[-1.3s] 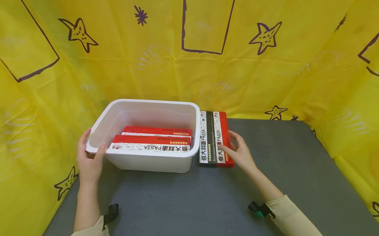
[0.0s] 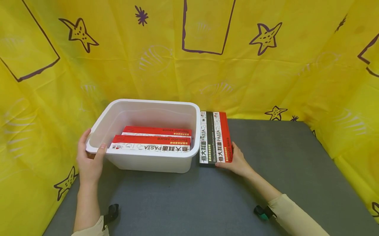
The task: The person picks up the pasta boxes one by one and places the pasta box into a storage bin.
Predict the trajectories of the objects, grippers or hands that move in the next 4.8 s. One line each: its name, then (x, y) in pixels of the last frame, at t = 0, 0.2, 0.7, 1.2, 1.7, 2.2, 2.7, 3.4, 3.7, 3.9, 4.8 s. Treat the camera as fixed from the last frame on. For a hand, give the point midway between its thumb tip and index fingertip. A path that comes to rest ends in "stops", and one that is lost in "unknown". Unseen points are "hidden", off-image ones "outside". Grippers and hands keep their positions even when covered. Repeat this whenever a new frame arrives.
red pasta box: (222, 136) (222, 136) (223, 136) (223, 136) (224, 136) (224, 136) (225, 136) (231, 133) (233, 132) (236, 132) (237, 117)
right hand: (221, 153) (219, 155) (219, 154) (220, 153) (223, 154) (222, 158) (226, 156) (237, 147) (242, 142) (247, 141) (266, 130)

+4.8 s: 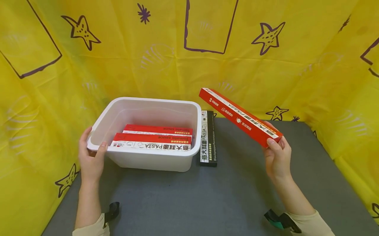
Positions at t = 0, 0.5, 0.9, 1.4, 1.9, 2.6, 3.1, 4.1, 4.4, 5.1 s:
red pasta box: (239, 117) (218, 121) (204, 122) (191, 124) (186, 121) (177, 121) (166, 121) (157, 126) stops
right hand: (268, 130) (254, 129) (234, 126) (219, 118) (214, 116) (205, 116) (199, 116) (209, 126) (211, 131) (211, 144)

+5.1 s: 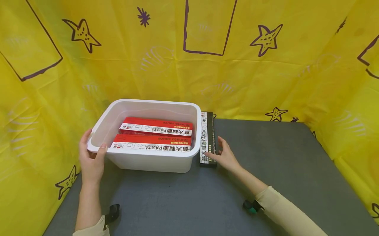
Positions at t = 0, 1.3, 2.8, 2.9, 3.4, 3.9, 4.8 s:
black pasta box: (207, 138) (207, 137) (214, 136) (215, 136) (220, 134) (225, 135) (235, 127)
right hand: (210, 145) (206, 154) (215, 150) (216, 149) (227, 143) (237, 140) (258, 131)

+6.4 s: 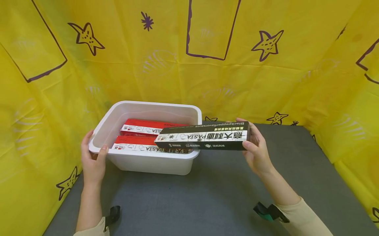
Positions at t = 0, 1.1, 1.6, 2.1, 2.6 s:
black pasta box: (203, 136) (181, 138) (175, 137) (164, 138) (159, 138)
right hand: (238, 129) (219, 128) (214, 128) (205, 134) (201, 137)

